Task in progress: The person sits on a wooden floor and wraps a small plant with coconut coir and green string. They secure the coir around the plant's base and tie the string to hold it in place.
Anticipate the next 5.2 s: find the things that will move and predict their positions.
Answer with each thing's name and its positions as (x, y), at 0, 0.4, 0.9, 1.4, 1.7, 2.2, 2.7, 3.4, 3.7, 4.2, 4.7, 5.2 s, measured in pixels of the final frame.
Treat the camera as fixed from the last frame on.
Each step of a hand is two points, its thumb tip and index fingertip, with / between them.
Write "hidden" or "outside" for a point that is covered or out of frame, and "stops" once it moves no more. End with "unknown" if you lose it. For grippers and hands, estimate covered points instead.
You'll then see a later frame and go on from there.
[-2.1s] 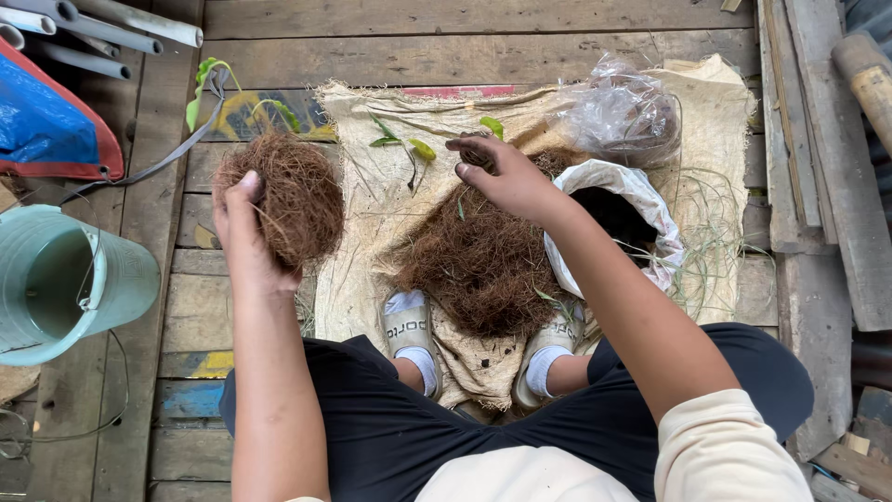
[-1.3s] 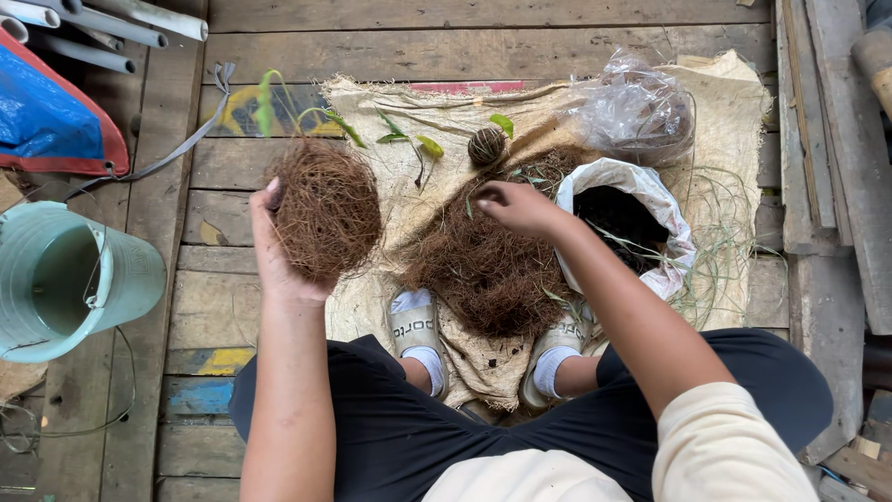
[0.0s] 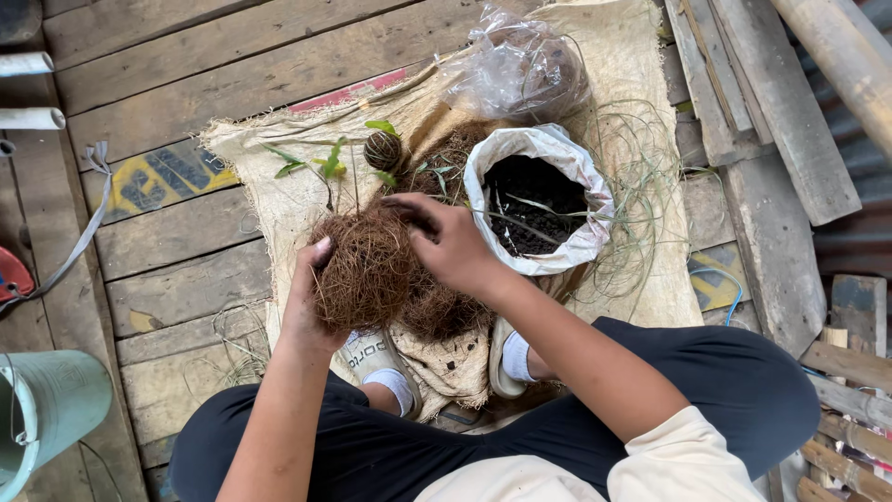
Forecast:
coir-wrapped plant ball: (365, 269) (370, 274) (204, 253) (360, 284) (220, 278) (215, 267) (306, 278) (257, 277) (198, 278) (365, 269) (389, 272) (200, 282)
green string: (516, 213) (460, 207) (370, 197) (412, 250) (409, 189) (462, 156) (441, 170) (406, 193) (670, 26) (549, 159) (444, 275) (394, 175)
left hand: (319, 244)/(356, 239) (327, 241)/(361, 235) (120, 256)/(173, 213) (305, 253)/(349, 237) (135, 274)/(186, 231) (126, 269)/(173, 223) (236, 259)/(294, 229) (179, 275)/(228, 240) (121, 283)/(165, 245) (306, 245)/(352, 218) (336, 254)/(378, 243) (122, 279)/(176, 229)
right hand: (415, 231)/(396, 201) (404, 237)/(397, 208) (478, 193)/(488, 186) (405, 260)/(401, 244) (528, 181)/(532, 178) (639, 127)/(654, 124) (465, 194)/(450, 171) (504, 183)/(511, 184) (774, 8)/(757, 23) (402, 230)/(399, 217) (403, 222)/(405, 211) (503, 164)/(504, 167)

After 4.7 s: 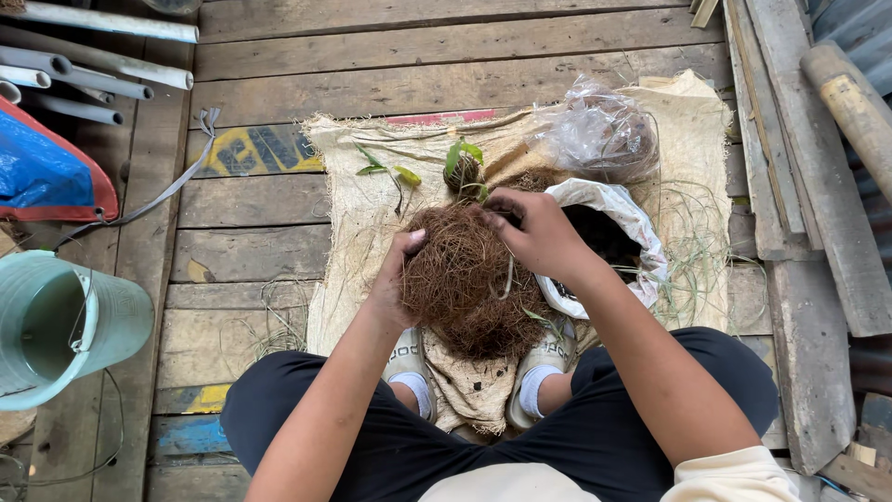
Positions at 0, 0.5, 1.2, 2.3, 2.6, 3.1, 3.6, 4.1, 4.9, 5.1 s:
coir-wrapped plant ball: (456, 262) (306, 221) (424, 256) (452, 264) (387, 246) (283, 228) (458, 277) (312, 232) (443, 273) (392, 255)
green string: (507, 276) (486, 178) hidden hidden (480, 200) (658, 101) (480, 207) (546, 169) (491, 205) (478, 215)
left hand: (417, 233)/(451, 235) (255, 198)/(298, 173) (401, 229)/(423, 199) (431, 242)/(439, 216) (360, 212)/(374, 202) (252, 208)/(235, 190) (439, 264)/(446, 229) (263, 208)/(305, 193) (416, 250)/(428, 221) (362, 224)/(371, 202)
right hand: (485, 219)/(487, 211) (588, 190)/(586, 193) (472, 218)/(465, 210) (480, 223)/(475, 211) (524, 211)/(525, 203) (702, 123)/(704, 125) (478, 233)/(469, 221) (686, 150)/(685, 146) (478, 224)/(476, 189) (523, 230)/(517, 206)

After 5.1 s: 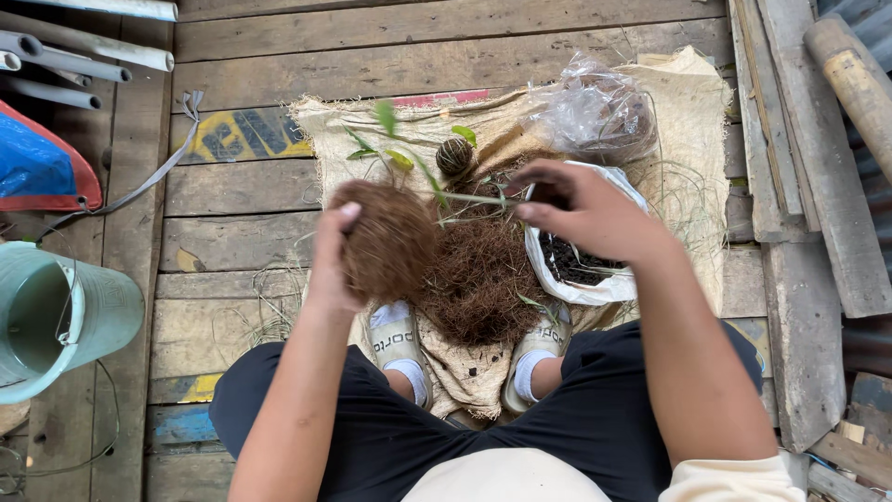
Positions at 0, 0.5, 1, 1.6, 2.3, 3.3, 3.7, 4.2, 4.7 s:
coir-wrapped plant ball: (386, 241) (285, 203) (458, 265) (293, 223) (366, 237) (462, 225) (451, 232) (467, 239) (457, 229)
green string: (474, 199) hidden hidden (558, 164) (729, 129) (537, 125) (521, 106) (521, 127) (519, 133)
left hand: (354, 210)/(363, 187) (242, 186)/(220, 189) (434, 242)/(444, 209) (246, 199)/(275, 181) (321, 209)/(360, 197) (378, 218)/(415, 177) (384, 210)/(446, 191) (416, 207)/(446, 177) (382, 211)/(435, 202)
right hand: (520, 216)/(515, 190) (750, 104)/(754, 79) (492, 208)/(488, 163) (715, 164)/(704, 157) (768, 94)/(737, 91) (504, 182)/(480, 172) (495, 170)/(477, 152) (504, 170)/(480, 150) (495, 172)/(477, 172)

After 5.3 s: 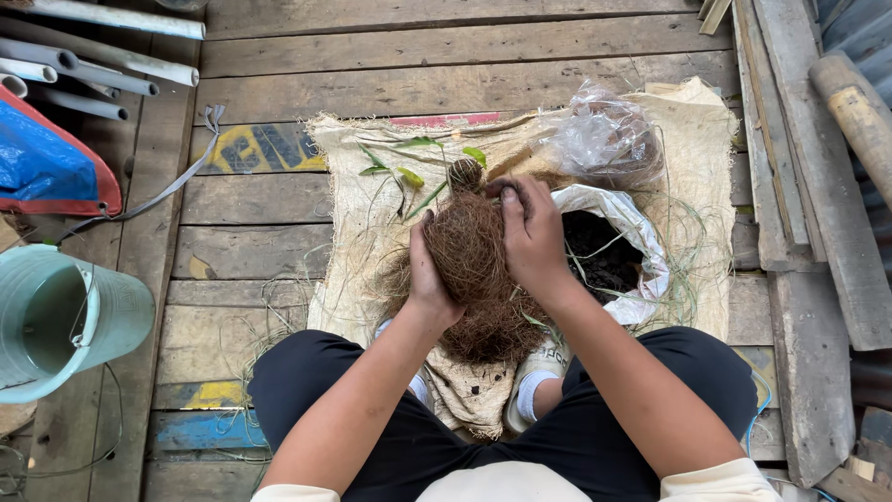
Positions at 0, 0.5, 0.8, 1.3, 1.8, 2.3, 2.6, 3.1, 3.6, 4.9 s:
coir-wrapped plant ball: (468, 247) (466, 242) (488, 240) (478, 257) (476, 271) (483, 262) (477, 261) (468, 254) (474, 244) (469, 241)
green string: (516, 152) (505, 150) (497, 148) (463, 227) (468, 212) (478, 200) (463, 236) (457, 298) (448, 277) (472, 263)
left hand: (420, 215)/(476, 213) (397, 217)/(459, 206) (448, 225)/(464, 203) (438, 232)/(459, 212) (464, 243)/(463, 217) (461, 236)/(456, 210) (462, 235)/(442, 213) (449, 224)/(433, 212) (444, 230)/(448, 202) (466, 239)/(449, 205)
right hand: (507, 194)/(496, 191) (510, 209)/(497, 191) (520, 205)/(507, 188) (507, 239)/(481, 219) (504, 262)/(480, 240) (523, 227)/(507, 222) (506, 251)/(497, 243) (496, 282)/(485, 273) (497, 268)/(487, 260) (497, 292)/(503, 303)

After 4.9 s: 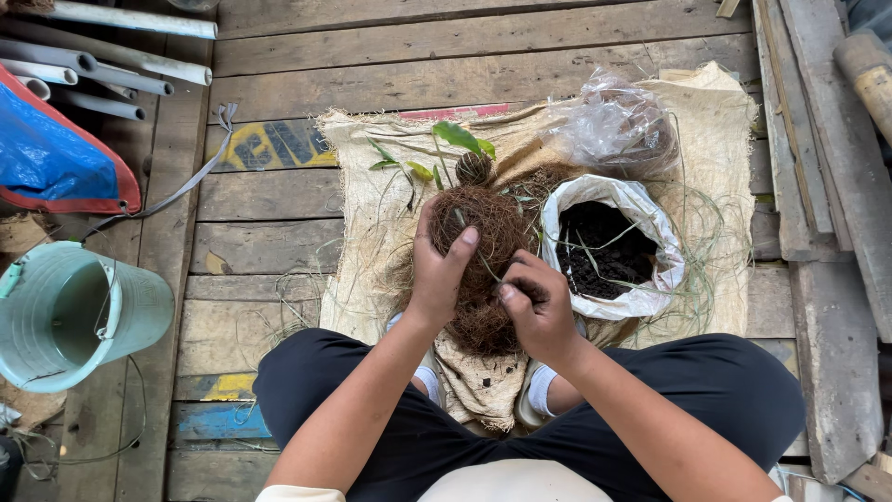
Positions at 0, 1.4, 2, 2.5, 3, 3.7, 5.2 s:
coir-wrapped plant ball: (478, 236) (432, 224) (463, 243) (487, 260) (491, 278) (485, 326) (454, 252)
green string: (481, 258) (435, 266) (438, 268) (456, 285) (458, 298) hidden (480, 266)
left hand: (475, 233)/(458, 199) (377, 196)/(427, 188) (410, 210)/(460, 215) (454, 236)/(469, 223) (472, 272)/(479, 223) (485, 358)/(494, 240) (450, 257)/(430, 213)
right hand: (506, 288)/(512, 298) (488, 313)/(491, 309) (508, 269)/(506, 253) (524, 274)/(520, 255) (526, 292)/(515, 270) (490, 291)/(487, 284) (523, 306)/(526, 308)

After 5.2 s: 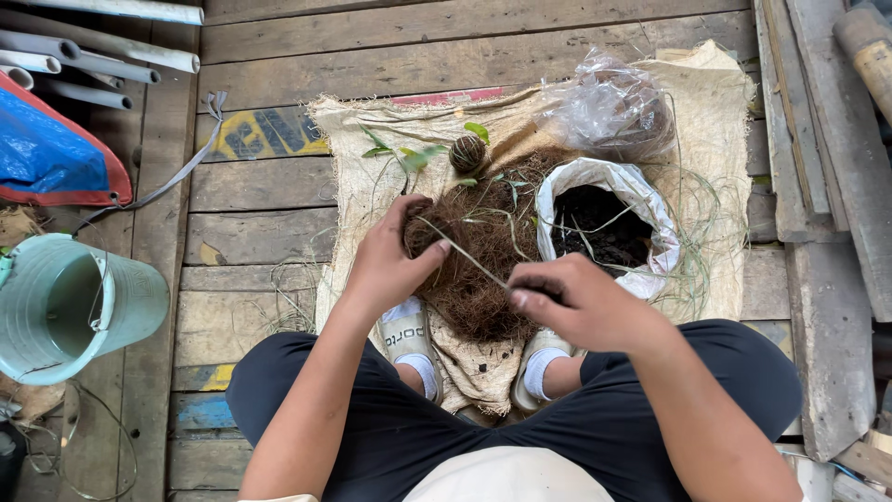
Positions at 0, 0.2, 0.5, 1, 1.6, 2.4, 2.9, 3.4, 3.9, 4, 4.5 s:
coir-wrapped plant ball: (446, 244) (439, 239) (445, 241) (447, 240) (450, 237) (428, 231) (456, 237) (483, 255) (501, 273) stops
green string: (471, 259) (463, 252) (476, 236) (453, 267) (452, 263) (428, 257) (443, 263) (463, 262) (490, 275) (492, 277) (490, 284)
left hand: (442, 250)/(422, 205) (433, 233)/(416, 194) (436, 234)/(423, 193) (430, 221)/(419, 194) (439, 230)/(421, 199) (404, 213)/(389, 197) (427, 228)/(413, 200) (476, 269)/(457, 211) (520, 310)/(486, 222) (521, 312)/(489, 223) (532, 299)/(501, 237)
right hand: (515, 299)/(518, 302) (506, 291)/(510, 299) (533, 261)/(519, 275) (485, 324)/(494, 320) (475, 314)/(481, 303) (471, 299)/(473, 299) (487, 272)/(479, 262) (520, 261)/(503, 238) (550, 286)/(538, 265) (549, 289)/(537, 266) (534, 283)/(532, 274)

